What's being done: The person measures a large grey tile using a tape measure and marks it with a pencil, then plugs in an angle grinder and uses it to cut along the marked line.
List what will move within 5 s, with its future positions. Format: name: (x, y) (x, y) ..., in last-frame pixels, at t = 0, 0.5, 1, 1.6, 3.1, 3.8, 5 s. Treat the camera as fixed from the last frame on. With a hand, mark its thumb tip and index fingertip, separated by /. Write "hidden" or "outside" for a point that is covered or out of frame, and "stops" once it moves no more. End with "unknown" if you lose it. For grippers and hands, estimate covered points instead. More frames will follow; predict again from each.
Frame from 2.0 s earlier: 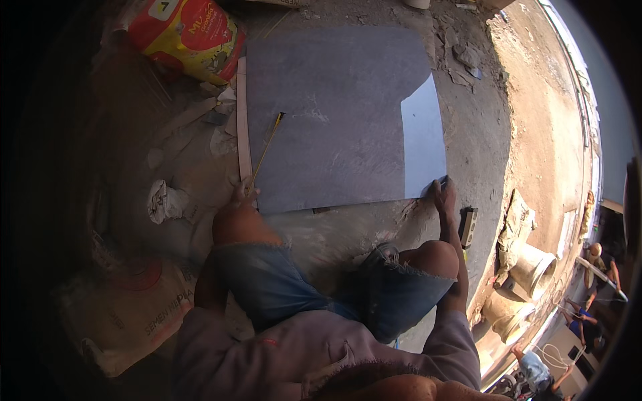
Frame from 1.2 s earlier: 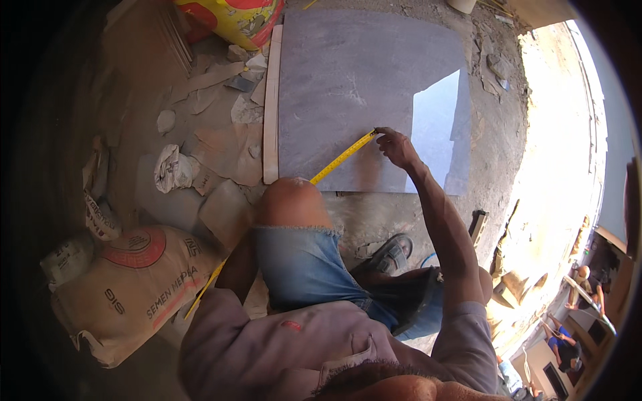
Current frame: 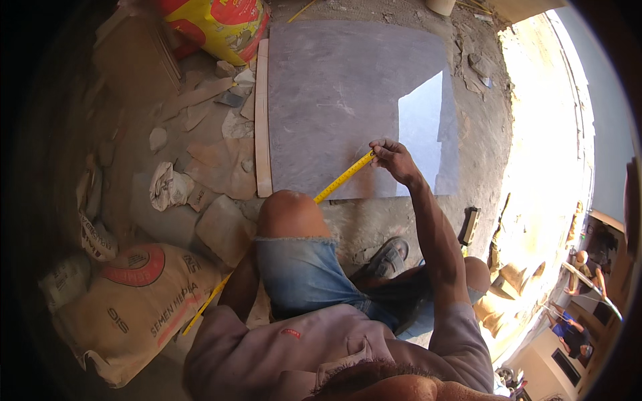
yellow tape measure: (331, 187) (344, 187) (324, 165) (290, 184) (290, 189) stops
left hand: (301, 215)/(301, 208) (307, 207)/(307, 203) (299, 168)/(297, 167) (259, 185)/(256, 183) (264, 190)/(261, 186) (266, 190)/(262, 185) (270, 188)/(269, 186)
right hand: (378, 146)/(372, 148) (411, 140)/(406, 138) (442, 160)/(442, 156) (409, 177)/(408, 175) (381, 187)/(382, 184) (374, 189)/(374, 185) (373, 190)/(374, 187)

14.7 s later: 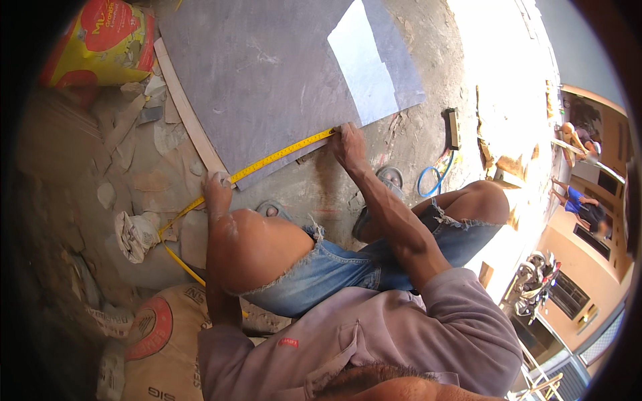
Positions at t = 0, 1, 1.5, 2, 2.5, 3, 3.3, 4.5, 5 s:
large grey tile: (289, 72) (289, 72) (295, 61) (305, 55) (304, 61) (311, 62) (298, 56) stops
yellow tape measure: (249, 169) (230, 137) (227, 134) (203, 112) (203, 103) (223, 101) (198, 103) (181, 43) (177, 46)
left hand: (226, 178)/(224, 175) (207, 157)/(207, 153) (208, 158)/(211, 159) (193, 149)/(196, 151) (194, 143)/(198, 146) (209, 135)/(214, 137) (188, 135)/(193, 136) (165, 54)/(165, 54) (165, 55)/(167, 55)
right hand: (336, 131)/(336, 129) (375, 123)/(369, 127) (386, 105)/(377, 109) (403, 85)/(399, 95) (397, 92)/(394, 103) (403, 97)/(402, 105) (463, 39)/(452, 43) outside outside

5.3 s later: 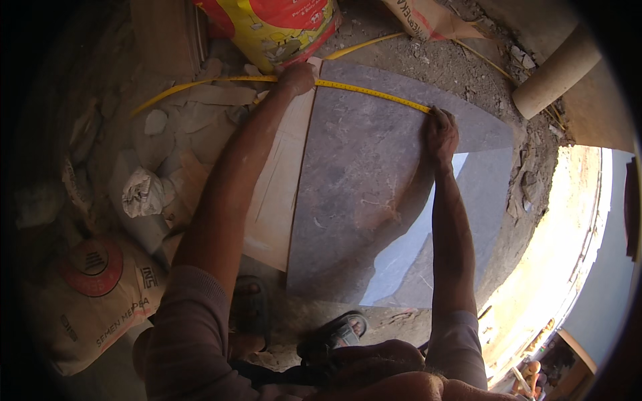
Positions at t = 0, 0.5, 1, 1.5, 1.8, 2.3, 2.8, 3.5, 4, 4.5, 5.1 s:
right hand: (436, 117)/(436, 108) (433, 122)/(434, 111) (436, 122)/(436, 116) (436, 123)/(436, 116) (438, 122)/(438, 118) (434, 120)/(433, 116) (434, 120)/(434, 114) (433, 116)/(433, 112) (434, 116)/(434, 111) (433, 116)/(432, 110) (438, 127)/(451, 120)

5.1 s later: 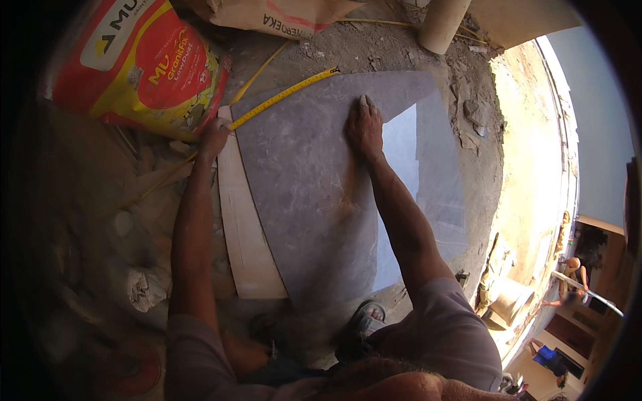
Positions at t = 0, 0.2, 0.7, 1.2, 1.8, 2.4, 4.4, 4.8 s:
yellow tape measure: (247, 117) (233, 122) (328, 241) (388, 327) (414, 360) (399, 344) (336, 260) (336, 260)
left hand: (226, 126)/(227, 124) (213, 138)/(214, 136) (303, 240)/(303, 233) (373, 319)/(371, 312) (399, 364)/(396, 362) (362, 344)/(356, 337) outside outside
right hand: (355, 111)/(365, 97) (347, 112)/(359, 95) (365, 231)/(364, 210) (404, 337)/(390, 328) (427, 367)/(421, 361) (417, 346)/(412, 341) outside outside

